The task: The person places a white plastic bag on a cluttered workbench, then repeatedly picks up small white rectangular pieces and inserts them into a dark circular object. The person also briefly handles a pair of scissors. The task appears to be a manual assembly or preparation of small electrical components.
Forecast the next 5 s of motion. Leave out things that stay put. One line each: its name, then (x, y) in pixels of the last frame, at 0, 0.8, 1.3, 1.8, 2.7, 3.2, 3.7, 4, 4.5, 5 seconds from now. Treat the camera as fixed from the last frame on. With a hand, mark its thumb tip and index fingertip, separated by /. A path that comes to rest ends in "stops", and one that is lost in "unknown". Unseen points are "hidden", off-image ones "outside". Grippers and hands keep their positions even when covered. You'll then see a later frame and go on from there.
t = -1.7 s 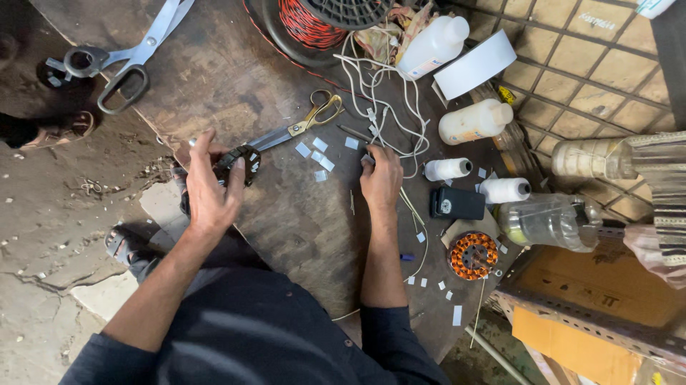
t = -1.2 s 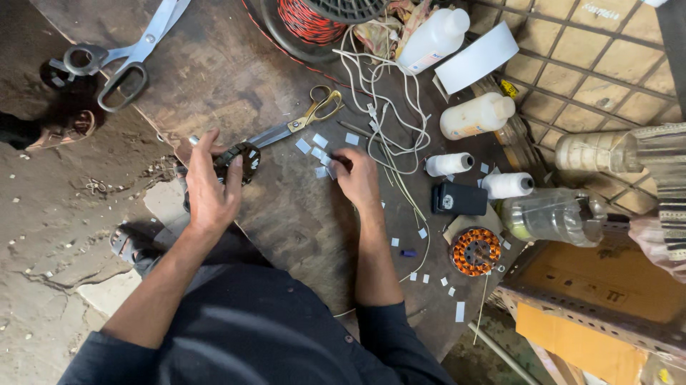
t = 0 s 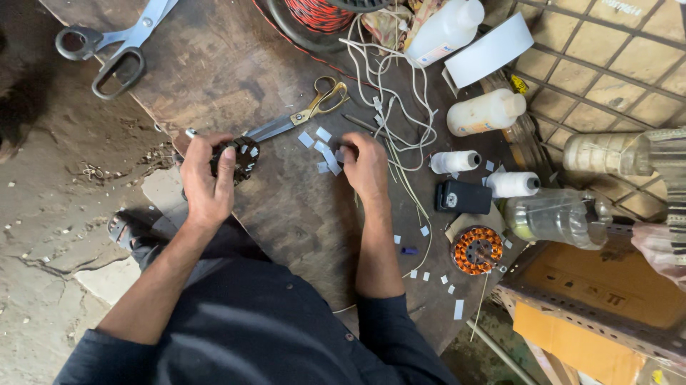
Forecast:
small white insulation paper piece: (340, 156) (318, 149) (269, 152) (236, 144) (239, 149) hidden hidden hidden hidden hidden
small white insulation paper piece: (307, 139) (307, 139) (307, 139) (307, 139) (307, 139) (307, 139) (307, 139) (303, 136) (260, 150) (239, 145)
left hand: (230, 149)/(227, 139) (230, 148)/(227, 139) (226, 149)/(227, 139) (224, 155)/(235, 141) (225, 154)/(219, 132) (220, 156)/(213, 131) (235, 156)/(203, 126) (229, 154)/(199, 128) (228, 152)/(214, 129) (217, 159)/(228, 146)
right hand: (342, 148)/(344, 138) (322, 155)/(324, 134) (272, 168)/(273, 152) (249, 152)/(250, 154) (241, 156)/(242, 149) (237, 153)/(249, 130) (315, 141)/(317, 134) (299, 141)/(300, 128) (260, 160)/(260, 150) (238, 154)/(239, 149)

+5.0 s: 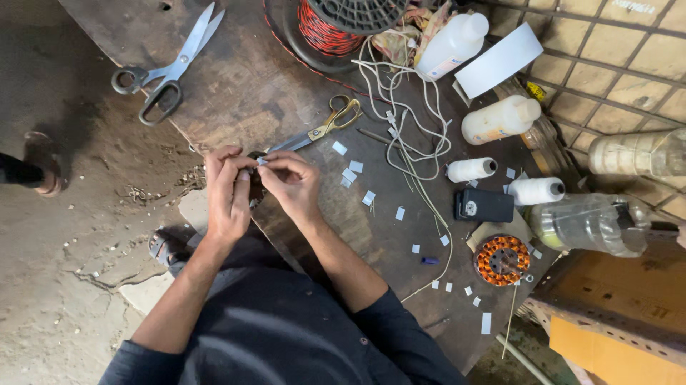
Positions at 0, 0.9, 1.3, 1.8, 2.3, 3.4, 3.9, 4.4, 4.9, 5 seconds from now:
gold-handled scissors: (317, 134) (317, 134) (317, 134) (317, 134) (298, 114) (307, 151) (308, 173) (306, 189) (279, 196) (279, 197)
dark round motor stator: (253, 175) (247, 172) (250, 173) (253, 160) (236, 172) (251, 176) stops
small white insulation paper piece: (262, 161) (255, 161) (260, 163) (268, 147) (220, 150) (224, 148) (229, 154) (234, 155) (237, 167) (236, 167)
left hand: (243, 175)/(252, 163) (249, 172)/(242, 146) (251, 172)/(242, 149) (261, 148)/(257, 140) (227, 139)/(222, 127) (227, 142)/(224, 133) (231, 150)/(229, 144) (236, 155)/(233, 148) (242, 167)/(241, 159) (243, 168)/(243, 160)
right hand: (261, 170)/(263, 166) (258, 160)/(260, 160) (267, 166)/(267, 160) (299, 136)/(293, 129) (307, 132)/(309, 102) (317, 160)/(327, 153) (337, 187)/(328, 181) (307, 216)/(318, 220) (274, 246)/(302, 222) (274, 247)/(303, 224)

